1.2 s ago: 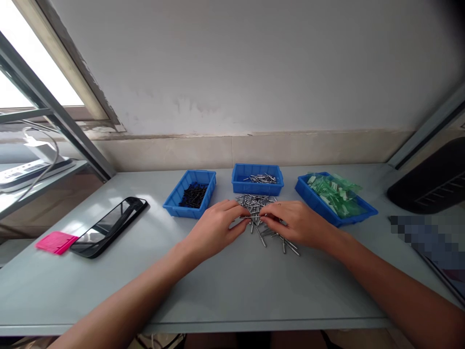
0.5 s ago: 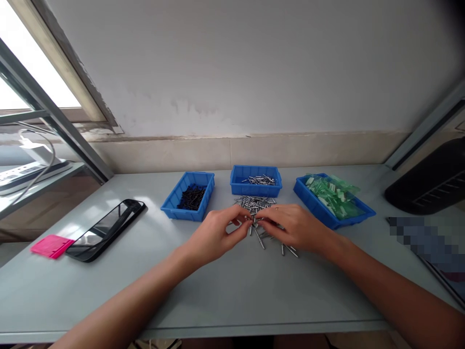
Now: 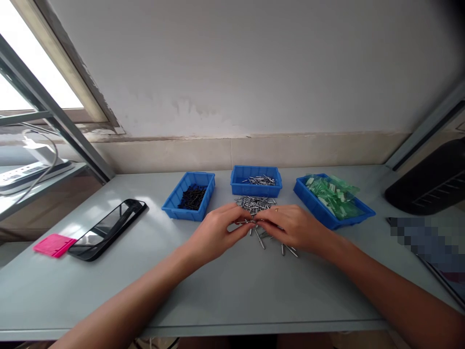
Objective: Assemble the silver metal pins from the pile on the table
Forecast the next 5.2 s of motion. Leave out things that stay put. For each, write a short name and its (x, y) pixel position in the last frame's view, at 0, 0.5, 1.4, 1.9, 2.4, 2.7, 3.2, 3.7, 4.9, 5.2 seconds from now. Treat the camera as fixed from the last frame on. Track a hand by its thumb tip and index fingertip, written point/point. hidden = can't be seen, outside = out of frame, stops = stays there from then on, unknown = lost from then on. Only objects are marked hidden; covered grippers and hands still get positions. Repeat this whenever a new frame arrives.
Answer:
silver metal pin: (251, 221) (253, 215) (252, 220) (252, 222) (252, 210) (247, 210) hidden hidden hidden hidden
left hand: (251, 226)/(251, 223) (249, 223)/(250, 223) (249, 223)/(252, 221) (252, 226)/(252, 224) (242, 213)/(245, 214) (242, 213)/(243, 215) (241, 215)/(242, 206) (230, 230)/(231, 221) (243, 219)/(245, 216) (244, 218)/(246, 218)
right hand: (262, 226)/(255, 223) (264, 224)/(256, 217) (261, 227)/(258, 228) (261, 224)/(255, 223) (266, 214)/(259, 211) (264, 224)/(258, 221) (263, 219)/(264, 221) (265, 208)/(259, 193) (265, 215)/(257, 215) (263, 218)/(256, 219)

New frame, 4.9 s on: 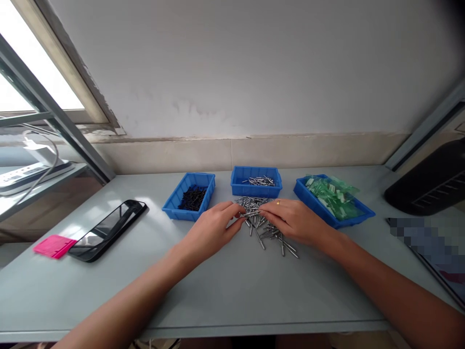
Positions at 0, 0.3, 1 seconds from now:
left hand: (243, 219)/(245, 216) (243, 218)/(245, 218) (249, 223)/(254, 219)
right hand: (264, 214)/(257, 215) (262, 218)/(256, 219) (258, 228)/(257, 229)

